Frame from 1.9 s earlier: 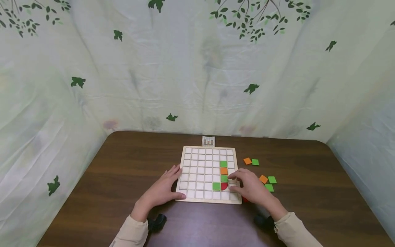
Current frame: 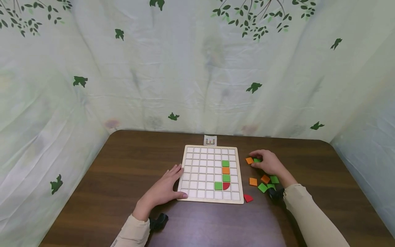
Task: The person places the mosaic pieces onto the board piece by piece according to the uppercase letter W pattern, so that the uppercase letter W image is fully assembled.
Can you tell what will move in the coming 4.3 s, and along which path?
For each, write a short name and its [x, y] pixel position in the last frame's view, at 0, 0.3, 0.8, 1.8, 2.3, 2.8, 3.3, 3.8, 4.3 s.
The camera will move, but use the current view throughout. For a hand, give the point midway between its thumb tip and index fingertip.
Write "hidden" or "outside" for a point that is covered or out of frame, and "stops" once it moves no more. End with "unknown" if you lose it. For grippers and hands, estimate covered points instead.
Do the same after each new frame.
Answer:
orange square tile: [249, 161] [250, 161] [250, 161] [240, 165] [231, 172] [221, 179] [215, 182] [212, 184] [210, 186]
right hand: [244, 160] [244, 160] [244, 161] [234, 167] [226, 173] [215, 180] [209, 183] [206, 185] [204, 187]

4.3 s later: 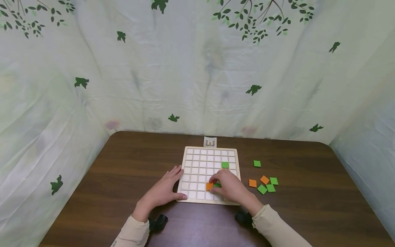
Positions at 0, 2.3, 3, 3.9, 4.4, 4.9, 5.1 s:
green square tile: [274, 181] [274, 181] [274, 181] [273, 177] [262, 175] [251, 176] [246, 176]
right hand: [204, 188] [253, 180] [268, 181] [268, 179] [257, 177] [246, 177] [241, 177]

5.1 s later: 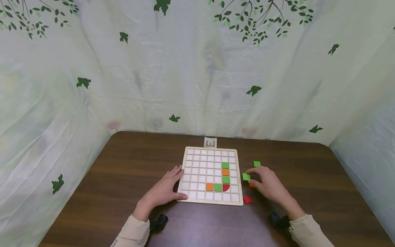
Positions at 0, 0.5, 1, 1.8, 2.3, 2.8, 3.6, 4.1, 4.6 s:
green square tile: [246, 176] [236, 178] [227, 178] [214, 179] [212, 179] stops
right hand: [241, 177] [231, 178] [221, 179] [209, 179] [206, 178] [204, 178] [206, 177] [222, 174] [243, 173]

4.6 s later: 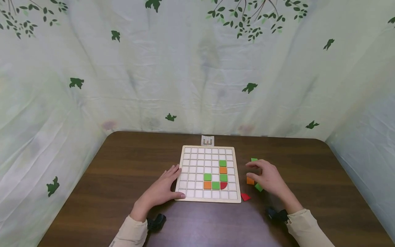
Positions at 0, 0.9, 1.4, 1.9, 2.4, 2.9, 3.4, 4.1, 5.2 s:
orange square tile: [262, 177] [262, 177] [262, 177] [261, 176] [258, 173] [250, 171] [240, 170] [227, 170] [215, 170]
right hand: [241, 171] [257, 172] [256, 175] [256, 176] [253, 173] [245, 172] [235, 172] [223, 171] [210, 170]

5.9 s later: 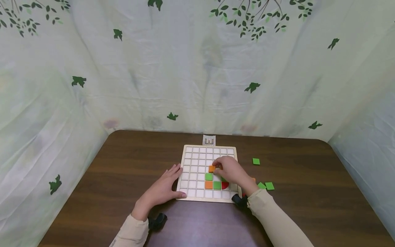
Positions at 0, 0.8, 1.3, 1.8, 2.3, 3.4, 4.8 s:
right hand: [207, 169] [205, 168] [219, 166] [240, 165] [250, 160] [250, 161] [245, 161]

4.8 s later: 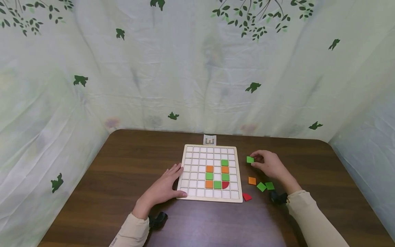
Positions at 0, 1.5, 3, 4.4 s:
green square tile: [250, 160] [218, 175] [202, 183] [201, 183]
right hand: [245, 160] [212, 177] [197, 184] [207, 179]

